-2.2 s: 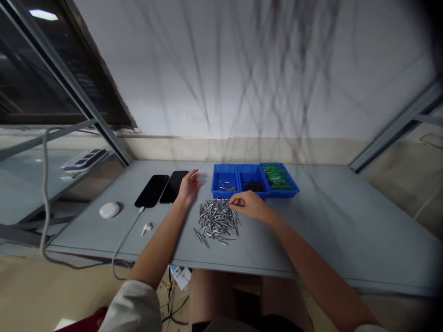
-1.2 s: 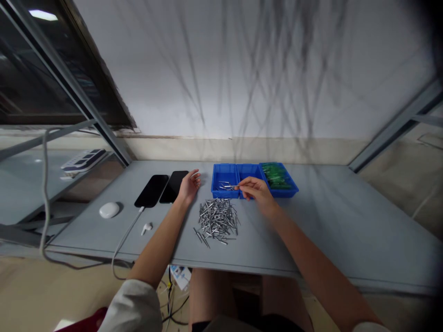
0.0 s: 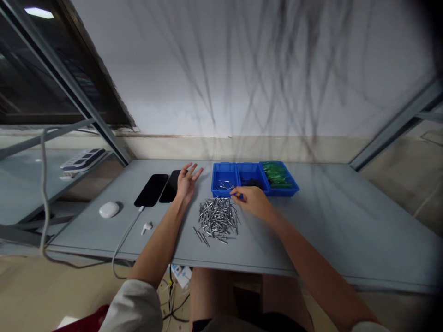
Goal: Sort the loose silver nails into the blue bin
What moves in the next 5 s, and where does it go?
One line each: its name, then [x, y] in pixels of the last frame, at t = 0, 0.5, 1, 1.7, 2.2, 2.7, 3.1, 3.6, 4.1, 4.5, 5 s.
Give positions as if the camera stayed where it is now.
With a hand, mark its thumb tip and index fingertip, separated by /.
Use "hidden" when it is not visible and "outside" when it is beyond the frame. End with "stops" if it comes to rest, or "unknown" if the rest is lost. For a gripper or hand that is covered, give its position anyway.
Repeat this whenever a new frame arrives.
silver nail: hidden [234, 209] [234, 209] [234, 209] [233, 203] [231, 185] [233, 185] [229, 188] hidden hidden hidden
right hand: [234, 197]/[230, 195] [235, 209]/[230, 207] [236, 211]/[234, 209] [236, 209]/[236, 211] [237, 204]/[235, 207] [236, 189]/[234, 187] [240, 184]/[236, 184] [235, 189]/[232, 186] [233, 197]/[229, 195] [236, 202]/[232, 201] [236, 203]/[233, 204]

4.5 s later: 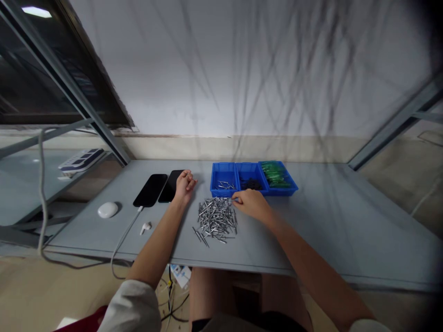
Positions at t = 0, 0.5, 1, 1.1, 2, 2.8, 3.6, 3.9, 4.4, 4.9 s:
silver nail: [232, 202] [232, 203] [230, 202] [230, 201] [229, 185] [226, 187] hidden hidden hidden hidden
silver nail: hidden hidden hidden hidden hidden hidden [234, 205] [234, 205] [231, 204] [231, 196]
right hand: [235, 201]/[231, 201] [235, 203]/[232, 204] [234, 198]/[231, 199] [234, 196]/[232, 197] [238, 185]/[235, 184] [234, 192]/[229, 189] [238, 205]/[233, 205] [239, 205]/[234, 206] [235, 204]/[233, 206] [235, 193]/[234, 192]

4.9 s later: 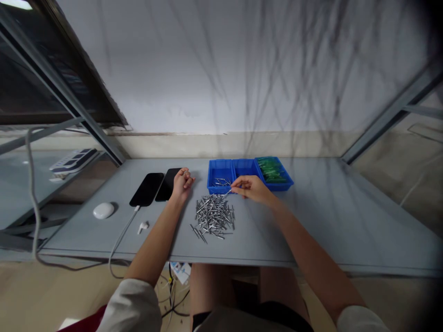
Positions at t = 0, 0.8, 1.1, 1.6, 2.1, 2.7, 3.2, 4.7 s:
silver nail: [228, 193] [229, 179] [229, 182] hidden hidden hidden hidden hidden
silver nail: hidden hidden hidden hidden [232, 210] [231, 210] [230, 202] [232, 183]
right hand: [231, 190]/[231, 188] [237, 180]/[237, 179] [233, 184]/[234, 183] [231, 194]/[228, 191] [233, 216]/[232, 206] [234, 215]/[233, 207] [231, 208]/[231, 202] [236, 184]/[243, 181]

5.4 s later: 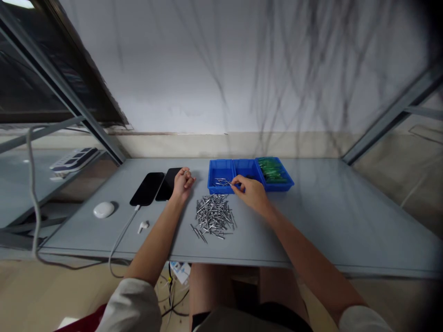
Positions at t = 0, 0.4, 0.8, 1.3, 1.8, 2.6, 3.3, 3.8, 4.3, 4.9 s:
silver nail: hidden hidden [230, 213] [231, 213] [230, 210] [229, 191] [240, 182] [238, 185] [225, 183] hidden
right hand: [234, 187]/[231, 185] [233, 189]/[227, 186] [231, 212]/[228, 210] [233, 217]/[230, 211] [233, 212]/[231, 208] [230, 195]/[229, 188] [240, 180]/[237, 175] [238, 184]/[232, 179] [232, 187]/[229, 187] [230, 201]/[226, 198]

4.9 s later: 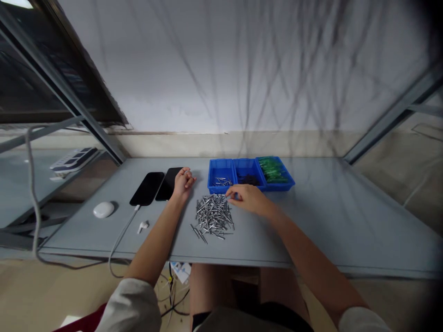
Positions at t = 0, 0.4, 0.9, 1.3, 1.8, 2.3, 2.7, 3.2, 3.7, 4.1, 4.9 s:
silver nail: hidden [228, 208] [228, 206] [226, 200] [233, 181] [231, 177] [228, 181] hidden hidden hidden hidden
silver nail: hidden hidden hidden hidden hidden hidden hidden [232, 220] [232, 220] [232, 220] [231, 211]
right hand: [231, 201]/[226, 198] [235, 211]/[230, 210] [234, 209]/[230, 210] [229, 202]/[229, 202] [240, 178]/[240, 178] [239, 175]/[240, 176] [234, 182]/[232, 180] [229, 204]/[228, 202] [235, 232]/[230, 211] [235, 232]/[229, 212] [235, 219]/[234, 217]

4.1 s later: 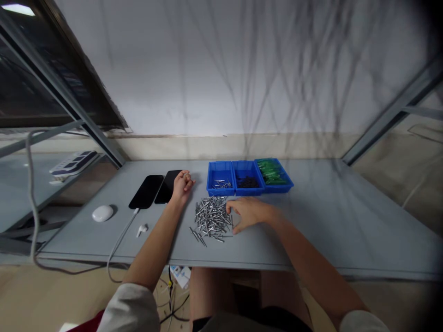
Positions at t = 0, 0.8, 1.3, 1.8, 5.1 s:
silver nail: [232, 222] [230, 214] [226, 199] [232, 185] hidden
right hand: [235, 235]/[229, 215] [235, 221]/[234, 219] [225, 200]/[225, 201] [233, 182]/[229, 184] [192, 242]/[196, 236]

